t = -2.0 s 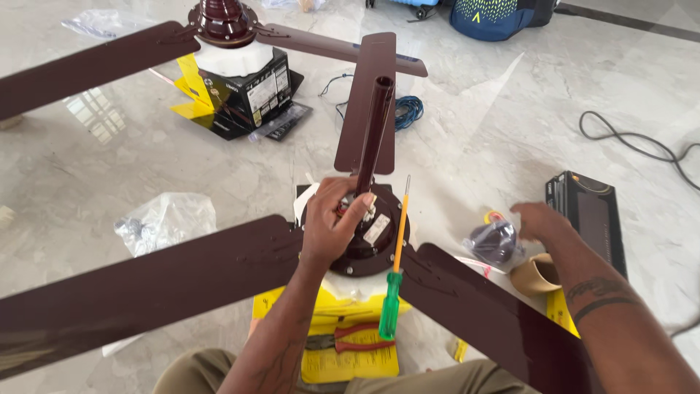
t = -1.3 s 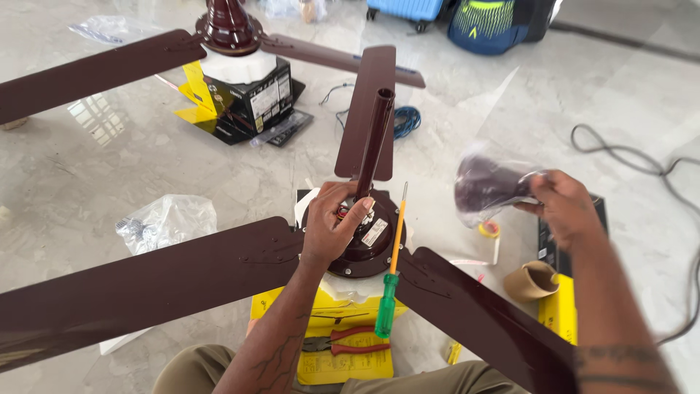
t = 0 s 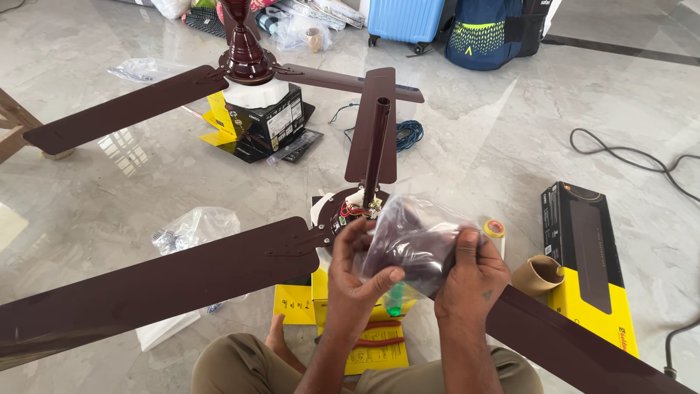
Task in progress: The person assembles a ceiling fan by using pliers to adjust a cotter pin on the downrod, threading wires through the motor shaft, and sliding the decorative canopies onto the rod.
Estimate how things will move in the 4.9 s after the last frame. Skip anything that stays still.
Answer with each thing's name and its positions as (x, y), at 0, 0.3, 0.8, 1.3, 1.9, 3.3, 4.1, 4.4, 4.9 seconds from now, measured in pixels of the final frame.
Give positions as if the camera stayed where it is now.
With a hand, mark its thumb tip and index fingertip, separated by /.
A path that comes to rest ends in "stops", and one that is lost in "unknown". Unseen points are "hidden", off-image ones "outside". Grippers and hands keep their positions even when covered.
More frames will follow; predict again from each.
maroon canopy cup with gold logo: (410, 247) (409, 249) (382, 260) (397, 265) (429, 264) (455, 285) (424, 291) (440, 295) (437, 293)
plain maroon canopy cup: hidden hidden hidden hidden hidden (408, 283) (380, 289) (394, 293) (395, 288)
clear plastic bag: (418, 243) (438, 240) (539, 214) (415, 163) stops
clear plastic bag: hidden hidden hidden hidden (395, 267) (391, 283) (363, 283) (374, 284) (383, 288)
left hand: (401, 270)/(367, 221) (397, 274)/(384, 248) (366, 268)/(367, 241) (398, 286)/(395, 251) (376, 271)/(390, 268) (394, 300)/(379, 256) (340, 282)/(380, 268) (367, 289)/(387, 257) (396, 322)/(401, 328)
right hand: (464, 228)/(455, 228) (488, 241)/(474, 226) (647, 232)/(617, 234) (403, 281)/(410, 234) (446, 258)/(444, 233) (466, 292)/(472, 251) (427, 308)/(438, 256) (454, 313)/(454, 262) (452, 309)/(459, 261)

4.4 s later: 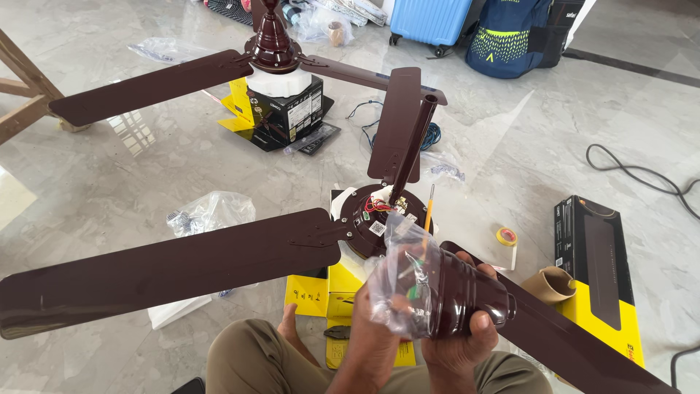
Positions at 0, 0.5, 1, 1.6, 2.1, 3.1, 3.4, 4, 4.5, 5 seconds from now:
maroon canopy cup with gold logo: (468, 295) (466, 294) (476, 322) (427, 319) (356, 338) (359, 329) (372, 351) (388, 355) (389, 347) (411, 361)
plain maroon canopy cup: (421, 290) (420, 285) (388, 288) (350, 239) (389, 251) (407, 263) (441, 306) (468, 303) (446, 282) (440, 277)
clear plastic bag: (402, 279) (405, 285) (378, 287) (342, 250) (382, 251) (400, 260) (434, 300) (472, 300) (441, 282) (442, 272)
left hand: (397, 284)/(415, 254) (417, 319)/(421, 326) (339, 286)/(356, 270) (323, 278)/(348, 260) (356, 284)/(372, 270) (357, 293)/(381, 284) (373, 291)/(395, 283) (391, 299)/(409, 292) (402, 305)/(416, 297) (410, 313)/(420, 303)
right hand: (482, 315)/(482, 265) (482, 311)/(487, 264) (524, 303)/(486, 257) (483, 299)/(464, 273) (333, 369)/(376, 332) (519, 375)/(493, 337) (503, 286)/(470, 269) (529, 284)/(512, 281) (447, 342)/(485, 294) (487, 303)/(486, 308)

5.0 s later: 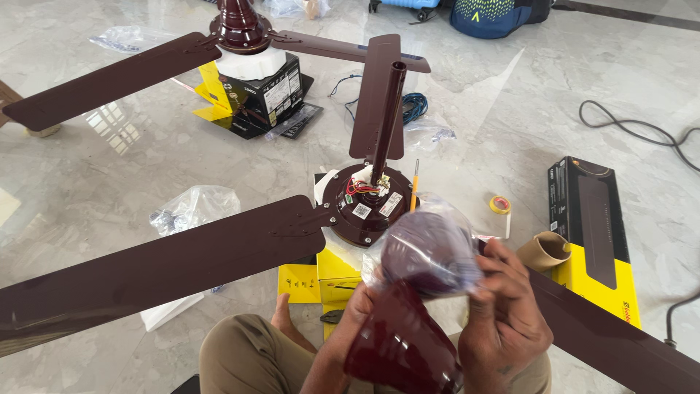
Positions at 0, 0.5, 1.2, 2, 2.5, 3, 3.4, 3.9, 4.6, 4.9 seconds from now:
maroon canopy cup with gold logo: (402, 341) (401, 349) (418, 374) (394, 362) (378, 335) (450, 344) (355, 306) (373, 228) (390, 224) (389, 225)
plain maroon canopy cup: (427, 255) (452, 280) (465, 295) (448, 296) (420, 255) (464, 246) (455, 240) (460, 144) (385, 82) (384, 87)
clear plastic bag: (429, 250) (466, 281) (490, 286) (573, 233) (457, 141) stops
left hand: (399, 294)/(409, 283) (407, 315)/(415, 301) (426, 347)/(436, 318) (416, 340)/(423, 331) (399, 311)/(413, 297) (424, 324)/(420, 265) (336, 285)/(358, 255) (384, 203)/(380, 193) (402, 197)/(396, 184) (402, 198)/(397, 186)
right hand: (473, 279)/(473, 284) (525, 285)/(563, 281) (578, 285)/(531, 282) (690, 281)/(676, 255) (447, 317)/(447, 230) (512, 259)/(456, 240) (506, 247)/(461, 213) (426, 173)/(508, 135) (355, 101)/(416, 58) (355, 96)/(414, 55)

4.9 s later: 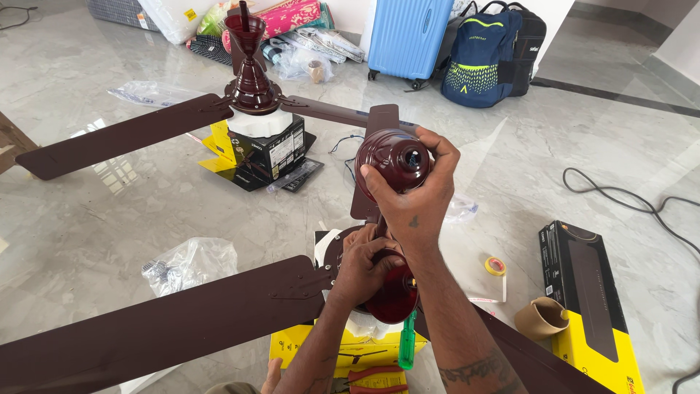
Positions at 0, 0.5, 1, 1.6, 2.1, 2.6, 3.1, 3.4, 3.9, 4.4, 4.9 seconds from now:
plain maroon canopy cup: (394, 164) (392, 161) (391, 162) (388, 161) (389, 164) (390, 161) (388, 159) (389, 159) (383, 166) (387, 179) (390, 191)
right hand: (366, 171)/(423, 137) (365, 161)/(413, 130) (365, 164)/(416, 134) (361, 162)/(414, 133) (363, 163)/(414, 138) (363, 160)/(416, 135) (362, 157)/(411, 133) (362, 158)/(410, 134) (358, 159)/(396, 137) (362, 175)/(394, 155) (373, 193)/(384, 163)

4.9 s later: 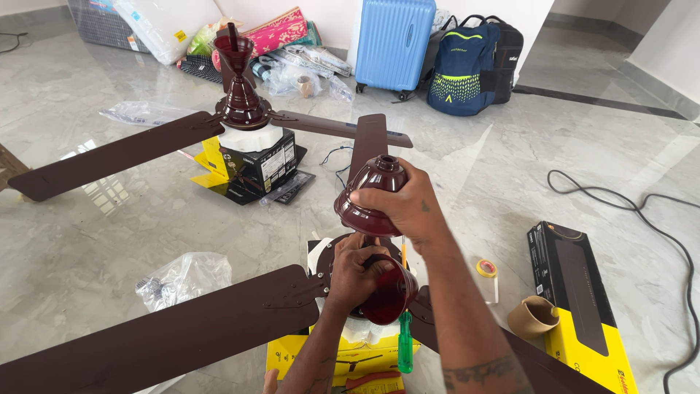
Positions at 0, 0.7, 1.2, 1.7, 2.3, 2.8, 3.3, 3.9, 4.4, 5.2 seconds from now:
maroon canopy cup with gold logo: (388, 291) (386, 291) (388, 289) (382, 294) (387, 293) (388, 291) (383, 301) (386, 303) (358, 313) (341, 284)
plain maroon canopy cup: (374, 197) (371, 195) (375, 196) (370, 190) (369, 199) (369, 221) (362, 225) (364, 230) (367, 232) (375, 239)
left hand: (394, 269)/(388, 254) (396, 269)/(388, 252) (397, 268)/(390, 252) (394, 267)/(392, 250) (396, 272)/(390, 257) (394, 266)/(389, 252) (387, 262)/(388, 249) (387, 273)/(386, 257) (347, 296)/(347, 278) (367, 281)/(367, 268)
right hand: (358, 199)/(368, 170) (355, 162)/(373, 156) (354, 181)/(360, 168) (353, 164)/(375, 152) (353, 168)/(357, 167) (348, 191)/(358, 177) (346, 200)/(368, 193) (343, 226)/(381, 205) (350, 229)/(362, 203) (366, 312)/(369, 246)

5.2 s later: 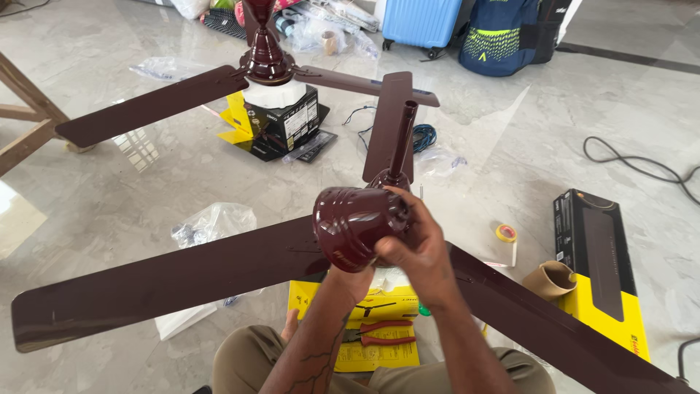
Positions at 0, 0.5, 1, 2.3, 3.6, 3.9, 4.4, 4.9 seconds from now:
maroon canopy cup with gold logo: (359, 227) (360, 231) (561, 243) (531, 244) (430, 147) (420, 147) (453, 108) (436, 104)
plain maroon canopy cup: (389, 183) (389, 183) (397, 200) (394, 198) (388, 212) stops
left hand: (383, 228)/(384, 217) (353, 220)/(360, 202) (403, 220)/(376, 167) (388, 224)/(370, 169) (400, 177)/(398, 132) (398, 186)/(379, 142) (419, 162)/(390, 124) (430, 135)/(432, 129)
right hand: (380, 243)/(386, 191) (346, 263)/(395, 204) (550, 256)/(595, 242) (523, 252)/(547, 242) (425, 177)/(497, 126) (376, 187)/(469, 105) (406, 129)/(474, 55) (385, 131)/(441, 51)

